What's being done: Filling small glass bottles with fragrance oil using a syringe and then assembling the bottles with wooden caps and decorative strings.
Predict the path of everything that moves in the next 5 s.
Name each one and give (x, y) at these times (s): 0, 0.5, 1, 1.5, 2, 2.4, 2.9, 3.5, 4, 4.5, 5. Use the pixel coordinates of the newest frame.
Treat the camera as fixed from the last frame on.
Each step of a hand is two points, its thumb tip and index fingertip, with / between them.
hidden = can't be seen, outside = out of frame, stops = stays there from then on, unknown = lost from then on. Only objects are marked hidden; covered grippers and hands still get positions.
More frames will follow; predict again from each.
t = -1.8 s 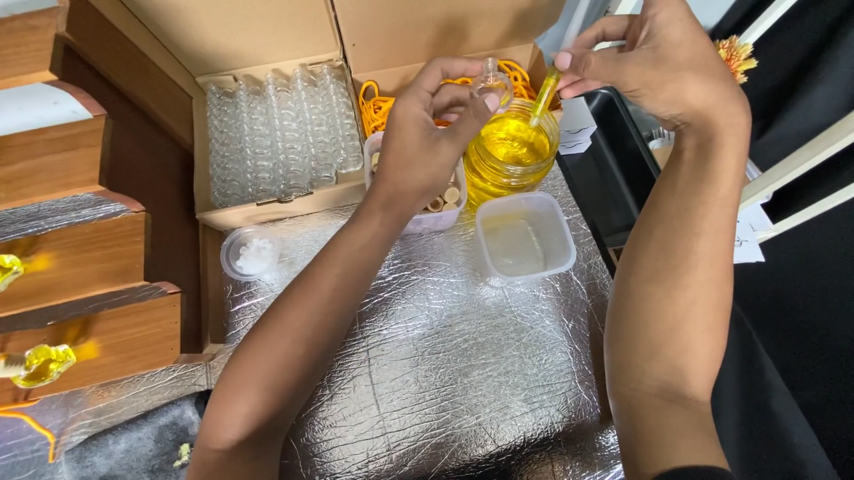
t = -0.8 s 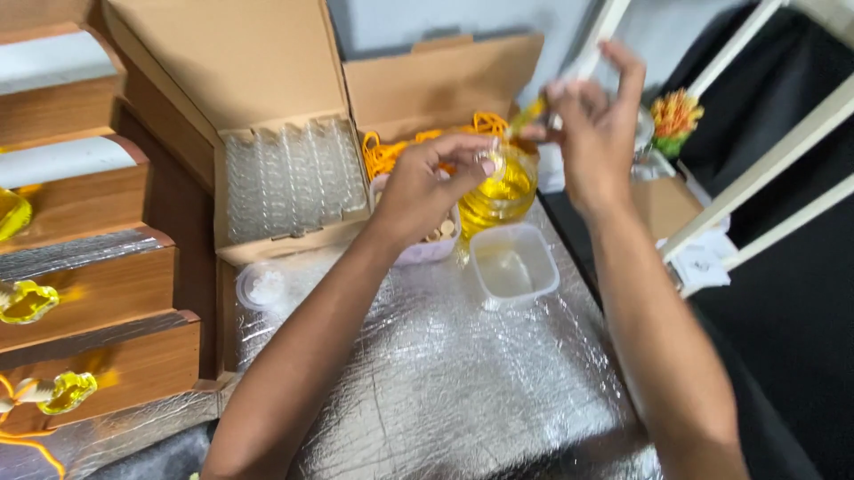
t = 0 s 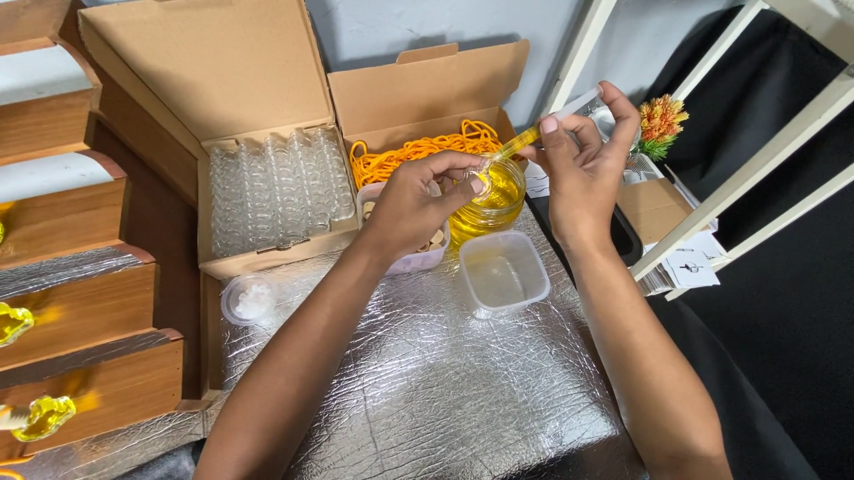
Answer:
clear plastic syringe: (539, 131) (532, 125) (521, 114) (516, 115) (515, 116) (509, 118) (505, 118) (507, 117) (512, 111) (511, 111) (509, 118)
right hand: (547, 122)/(598, 91) (538, 120)/(601, 66) (518, 108)/(577, 42) (514, 107)/(564, 50) (513, 108)/(556, 56) (506, 107)/(549, 53) (504, 107)/(541, 55) (505, 111)/(540, 66) (517, 108)/(541, 57) (512, 107)/(532, 63) (511, 109)/(527, 77)

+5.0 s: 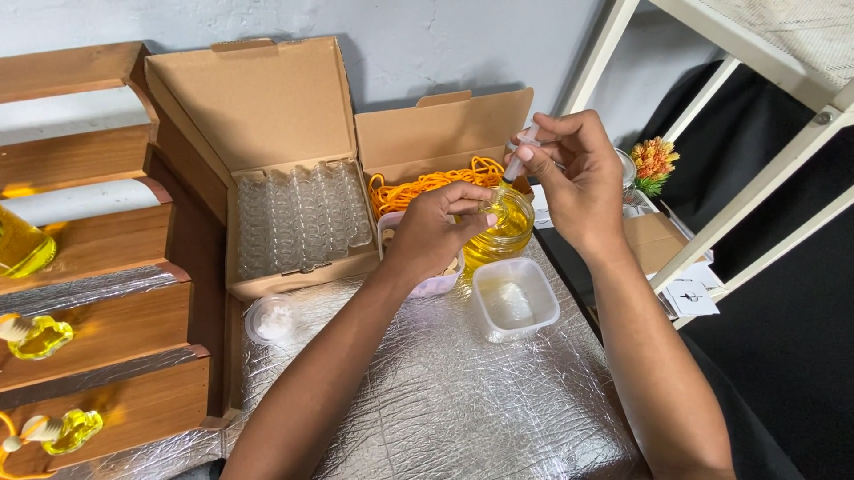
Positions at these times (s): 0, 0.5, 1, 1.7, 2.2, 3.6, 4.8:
clear plastic syringe: (520, 156) (519, 158) (532, 161) (512, 192) (510, 197) (512, 189) (513, 184)
right hand: (522, 149)/(536, 122) (522, 149)/(534, 128) (539, 144)/(554, 123) (506, 188)/(507, 179) (505, 195)/(506, 183) (509, 187)/(514, 167) (509, 188)/(517, 155)

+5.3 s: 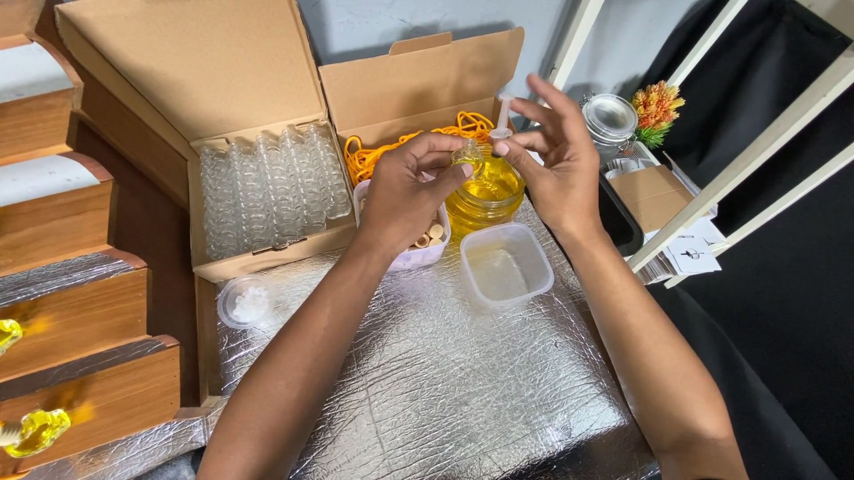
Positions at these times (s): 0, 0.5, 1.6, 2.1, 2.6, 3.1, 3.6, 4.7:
clear plastic syringe: (499, 139) (509, 130) (513, 126) (517, 129) (513, 95) (504, 97) (501, 101) (497, 99)
right hand: (496, 147)/(534, 80) (503, 138)/(543, 70) (508, 123)/(530, 81) (516, 124)/(542, 82) (521, 78)/(548, 43) (507, 81)/(534, 57) (507, 87)/(537, 55) (493, 88)/(535, 30)

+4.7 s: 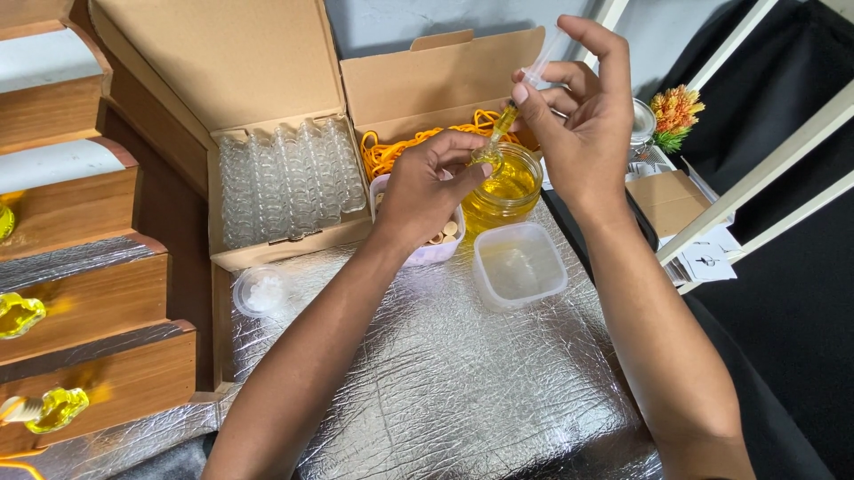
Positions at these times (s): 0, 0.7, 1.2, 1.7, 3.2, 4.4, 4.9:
right hand: (517, 85)/(563, 27) (510, 85)/(555, 31) (509, 88)/(554, 33) (510, 88)/(554, 36) (509, 88)/(547, 39) stops

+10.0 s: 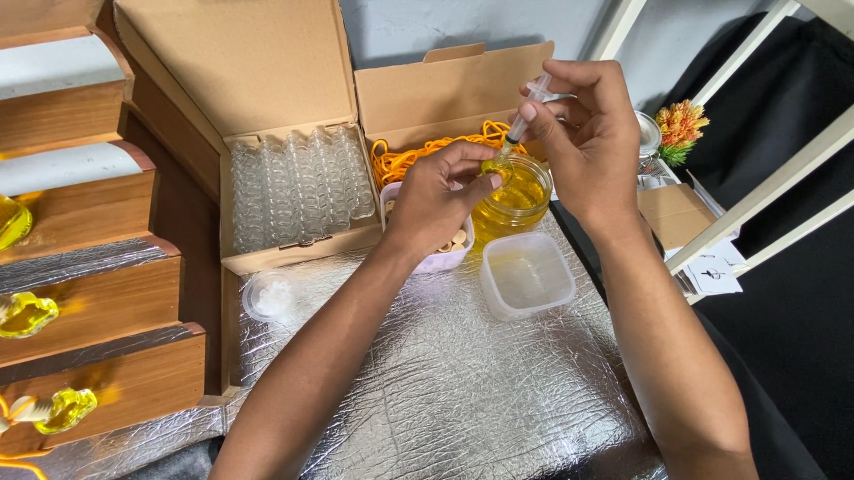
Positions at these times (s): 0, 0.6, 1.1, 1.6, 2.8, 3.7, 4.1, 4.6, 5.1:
clear plastic syringe: (524, 115) (525, 115) (524, 116) (527, 113) (535, 136) (539, 141) (561, 125) (525, 267) (522, 276)
right hand: (525, 108)/(549, 72) (524, 108)/(548, 75) (525, 107)/(547, 76) (528, 103)/(555, 73) (526, 128)/(545, 110) (530, 131)/(545, 109) (552, 122)/(576, 81) (524, 267)/(533, 256) (520, 287)/(529, 274)

